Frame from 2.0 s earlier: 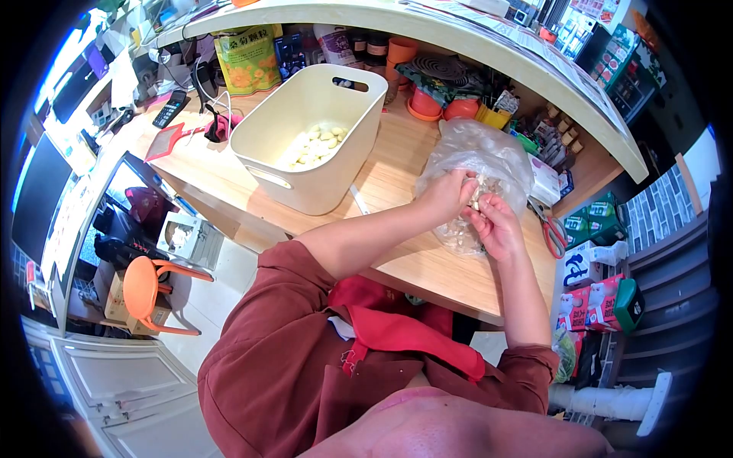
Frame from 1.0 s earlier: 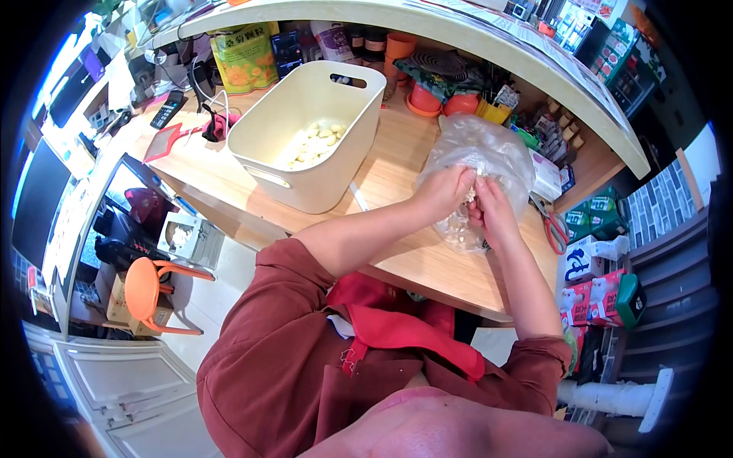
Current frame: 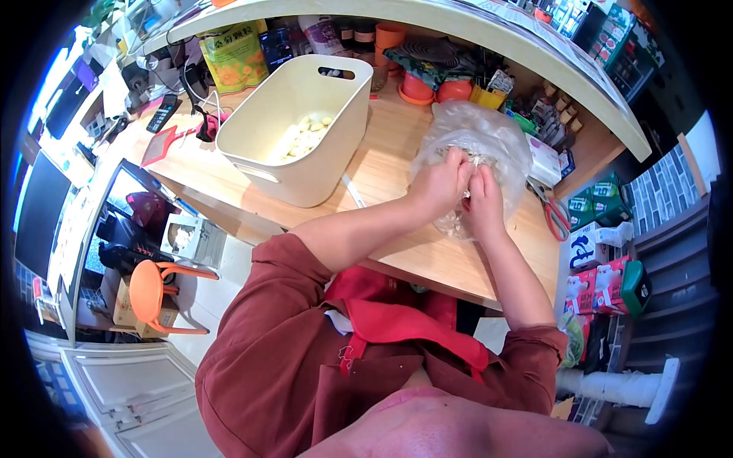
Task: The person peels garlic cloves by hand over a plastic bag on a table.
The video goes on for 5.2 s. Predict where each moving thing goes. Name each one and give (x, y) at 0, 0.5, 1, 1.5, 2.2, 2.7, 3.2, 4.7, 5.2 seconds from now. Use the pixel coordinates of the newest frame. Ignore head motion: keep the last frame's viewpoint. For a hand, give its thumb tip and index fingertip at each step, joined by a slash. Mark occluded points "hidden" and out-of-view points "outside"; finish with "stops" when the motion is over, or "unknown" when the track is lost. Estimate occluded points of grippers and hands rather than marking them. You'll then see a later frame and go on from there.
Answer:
bunch of unpeeled garlic cloves: (472, 167) (466, 180) (482, 172) (439, 221) (421, 234) (422, 233) (424, 240) stops
single pale garlic clove: hidden hidden (462, 167) hidden hidden hidden hidden (476, 176) (481, 173)
left hand: (468, 167)/(460, 164) (466, 160)/(458, 159) (462, 155)/(458, 160) (467, 173)/(458, 170) (455, 196)/(450, 183) (457, 189)/(454, 178) (458, 167)/(463, 161) (469, 170)/(470, 170) (465, 157)/(469, 166)
right hand: (472, 169)/(468, 181) (473, 164)/(466, 171) (479, 179)/(475, 170) (441, 230)/(445, 221) (424, 242)/(432, 233) (427, 246)/(432, 227) (485, 174)/(473, 179) (482, 184)/(476, 169) (486, 177)/(479, 166)

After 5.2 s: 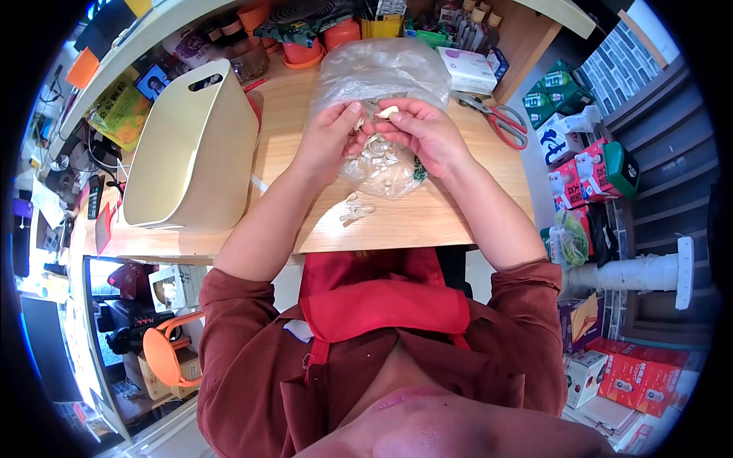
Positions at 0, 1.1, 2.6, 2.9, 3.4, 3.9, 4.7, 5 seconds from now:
single pale garlic clove: (387, 112) (388, 113) (376, 124) stops
left hand: (358, 105)/(368, 111) (368, 126)/(376, 116) (376, 127)/(372, 122) (374, 128)/(371, 123) (372, 129)/(370, 126) (372, 129)/(367, 126) stops
right hand: (395, 115)/(382, 106) (392, 116)/(386, 102) (376, 128)/(378, 120) stops

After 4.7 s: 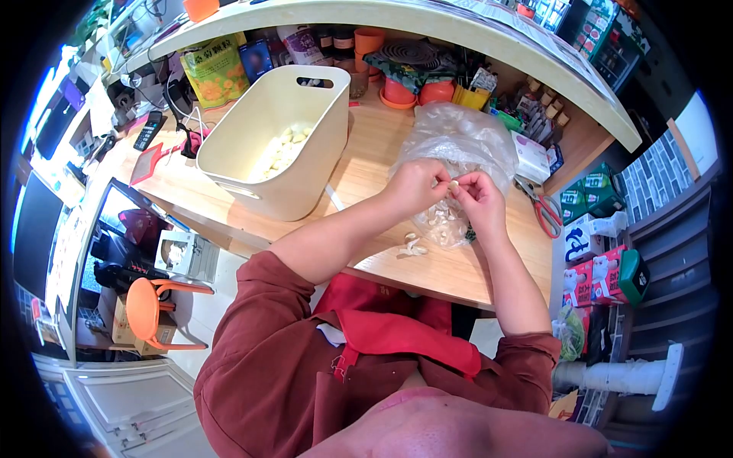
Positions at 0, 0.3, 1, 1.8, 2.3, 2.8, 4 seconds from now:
left hand: (447, 185)/(444, 180) (445, 185)/(442, 180) (445, 174)/(447, 172) (447, 183)/(443, 181) (445, 170)/(443, 169) (456, 186)/(451, 180) (455, 200)/(452, 195)
right hand: (453, 187)/(459, 182) (453, 186)/(458, 182) (465, 180)/(466, 175) (457, 185)/(458, 178) (464, 181)/(464, 172) (464, 181)/(462, 173) (469, 184)/(468, 188)

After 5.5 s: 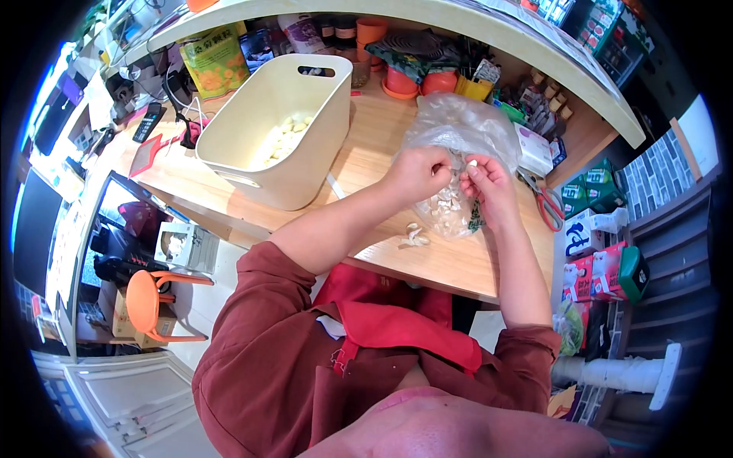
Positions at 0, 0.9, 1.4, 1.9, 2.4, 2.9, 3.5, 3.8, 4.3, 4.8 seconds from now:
single pale garlic clove: (472, 165) (459, 171) (459, 173) (464, 173) (472, 170) (468, 172) (458, 170) (461, 166) (458, 166) (463, 173)
left hand: (447, 168)/(447, 167) (457, 174)/(455, 168) (454, 172)/(454, 167) (452, 165)/(448, 162) (446, 172)/(447, 165) (444, 165)/(455, 157) (453, 171)/(454, 169) (456, 172)/(459, 171) stops
right hand: (472, 168)/(467, 159) (460, 177)/(461, 170) (460, 177)/(462, 171) (458, 176)/(463, 169) (470, 171)/(468, 161) (471, 170)/(468, 164) (457, 177)/(460, 164) (463, 175)/(462, 163) stops

